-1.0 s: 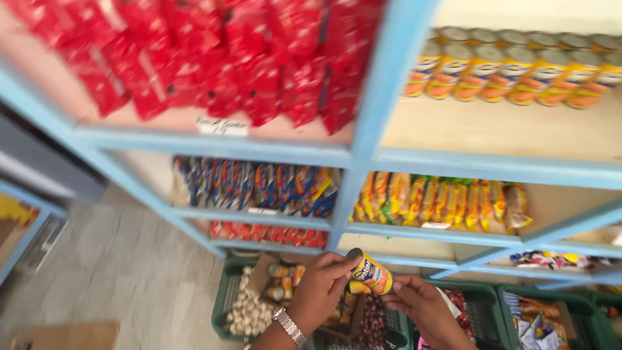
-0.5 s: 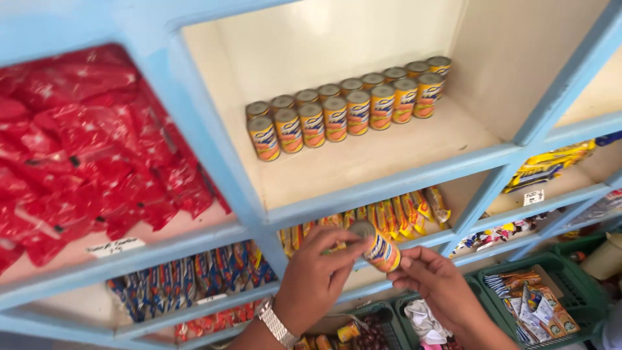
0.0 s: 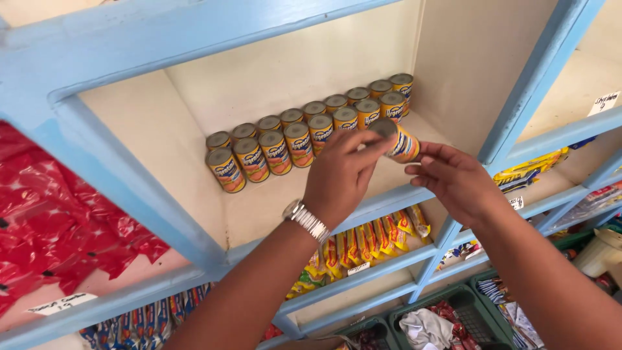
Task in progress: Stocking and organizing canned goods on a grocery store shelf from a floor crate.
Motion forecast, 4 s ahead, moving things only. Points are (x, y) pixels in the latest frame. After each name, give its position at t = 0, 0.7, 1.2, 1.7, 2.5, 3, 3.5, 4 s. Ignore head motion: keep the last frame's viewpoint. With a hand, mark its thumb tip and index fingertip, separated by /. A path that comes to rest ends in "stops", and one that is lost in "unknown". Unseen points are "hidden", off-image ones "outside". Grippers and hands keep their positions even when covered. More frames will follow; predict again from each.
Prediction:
yellow Argentina can: (397, 141) (413, 117) (412, 115) (411, 111) (410, 112) (411, 106) (414, 105) (416, 102)
left hand: (375, 160)/(395, 140) (403, 103)/(418, 99) (408, 99)/(420, 98) (409, 101)/(417, 105) (404, 99)/(416, 102) (406, 95)/(417, 99) (409, 92)/(420, 97) (406, 95)/(421, 95)
right hand: (425, 158)/(412, 150) (419, 135)/(413, 131) (419, 138)/(414, 133) (416, 132)/(407, 126) (412, 138)/(407, 133) (414, 134)/(408, 127) stops

